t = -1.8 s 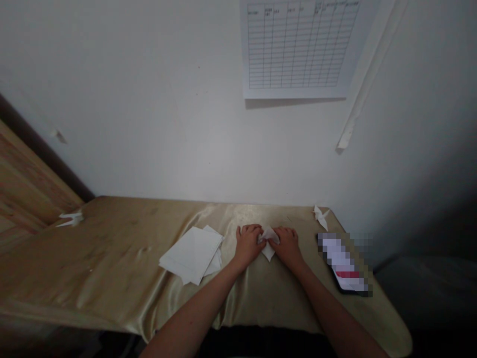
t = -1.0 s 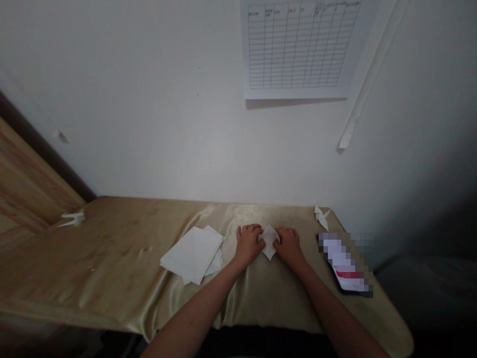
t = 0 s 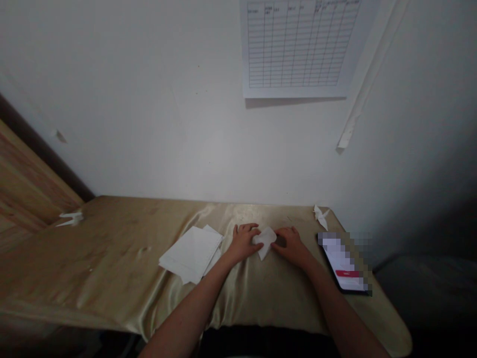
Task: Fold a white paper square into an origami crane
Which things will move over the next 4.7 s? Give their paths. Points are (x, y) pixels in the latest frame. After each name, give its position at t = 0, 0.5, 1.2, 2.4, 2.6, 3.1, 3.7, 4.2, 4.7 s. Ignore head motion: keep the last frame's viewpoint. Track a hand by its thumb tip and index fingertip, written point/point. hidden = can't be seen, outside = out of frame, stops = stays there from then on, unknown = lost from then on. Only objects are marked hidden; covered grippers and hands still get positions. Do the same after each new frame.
folded white origami paper: (265, 241) (264, 241) (264, 241) (264, 242) (264, 242) (264, 245) (262, 247) stops
left hand: (261, 246)/(262, 235) (267, 258)/(261, 235) (266, 264)/(262, 234) (266, 264)/(262, 235) (266, 264)/(262, 233) (266, 250)/(262, 234) (262, 232)/(263, 232) (265, 239)/(263, 233) (266, 239)/(265, 236)
right hand: (274, 245)/(272, 235) (273, 244)/(271, 237) (271, 243)/(271, 239) (272, 241)/(273, 242) (273, 239)/(273, 240) (272, 239)/(272, 240) (271, 245)/(271, 245) stops

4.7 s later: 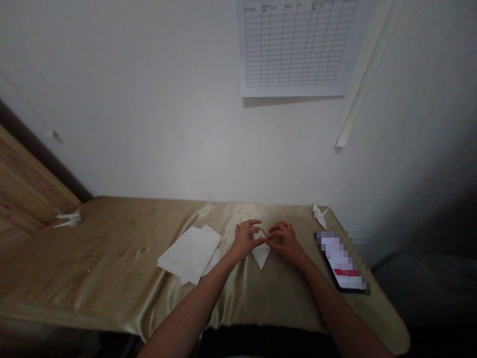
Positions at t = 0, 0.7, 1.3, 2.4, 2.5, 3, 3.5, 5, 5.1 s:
folded white origami paper: (260, 249) (261, 248) (259, 247) (260, 247) (260, 248) (269, 237) (269, 238) stops
left hand: (265, 238)/(264, 235) (262, 232)/(262, 232) (261, 230)/(262, 229) unknown
right hand: (267, 241)/(268, 241) (268, 242)/(268, 243) (269, 243)/(269, 245) (268, 239)/(267, 239) (268, 240)/(267, 241) (279, 233)/(277, 232) (278, 235)/(277, 234) (263, 249)/(269, 238) (263, 251)/(269, 238)

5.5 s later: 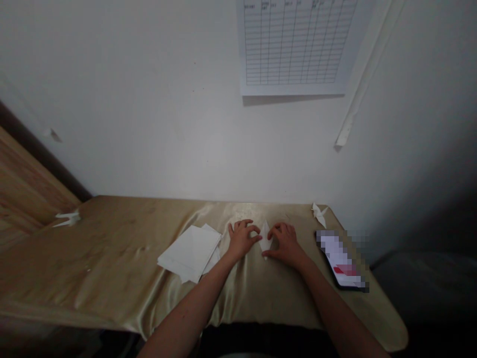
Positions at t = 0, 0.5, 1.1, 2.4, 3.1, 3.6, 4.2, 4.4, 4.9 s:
left hand: (260, 238)/(259, 234) (259, 236)/(259, 236) (260, 235)/(257, 235) (250, 229)/(250, 228) (264, 245)/(270, 233) (267, 241)/(269, 229) (264, 237)/(261, 224) (260, 234)/(255, 221) (257, 234)/(252, 219)
right hand: (264, 255)/(268, 238) (271, 249)/(269, 236) (272, 243)/(266, 235) (276, 244)/(268, 239) (276, 242)/(277, 239) stops

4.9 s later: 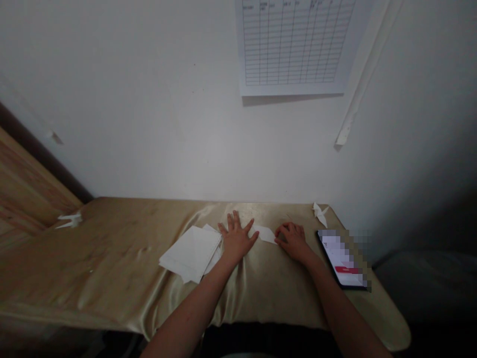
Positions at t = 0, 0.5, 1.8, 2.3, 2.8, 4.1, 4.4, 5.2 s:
left hand: (258, 233)/(253, 219) (266, 237)/(268, 222) (269, 239)/(262, 223) (261, 233)/(255, 219) (259, 232)/(250, 215) (256, 227)/(258, 224) (255, 232)/(256, 231) (262, 240)/(265, 227)

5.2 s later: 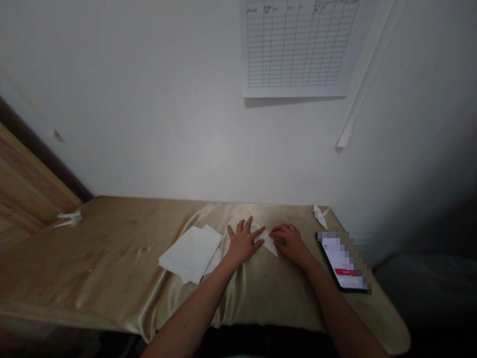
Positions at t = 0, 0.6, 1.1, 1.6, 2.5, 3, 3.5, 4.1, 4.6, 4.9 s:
left hand: (262, 241)/(265, 228) (261, 240)/(263, 237) (261, 238)/(259, 238) (259, 244)/(262, 236) (260, 247)/(263, 239) (262, 252)/(261, 247) (262, 249)/(263, 248) (260, 237)/(262, 238) (266, 253)/(264, 236) (262, 242)/(263, 237)
right hand: (276, 242)/(268, 236) (273, 244)/(266, 235) (273, 244)/(266, 236) (273, 243)/(266, 236) (275, 242)/(269, 242) (274, 249)/(271, 248) (273, 247)/(271, 248) (270, 246)/(269, 238) stops

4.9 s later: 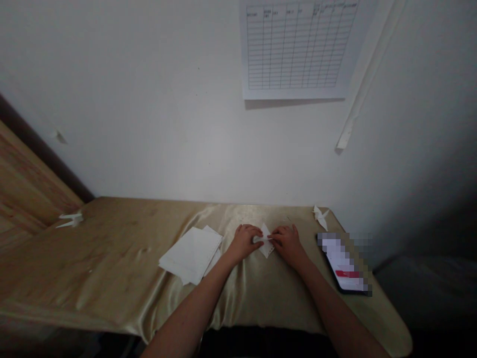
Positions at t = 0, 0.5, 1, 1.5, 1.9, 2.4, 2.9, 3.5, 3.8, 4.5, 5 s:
left hand: (262, 243)/(263, 238) (260, 239)/(263, 235) (262, 239)/(261, 238) (259, 240)/(262, 230) (259, 240)/(262, 230) (264, 239)/(263, 230) (259, 241)/(263, 229) (259, 239)/(262, 233) (261, 240)/(262, 234) (265, 245)/(263, 241) (267, 261)/(264, 240)

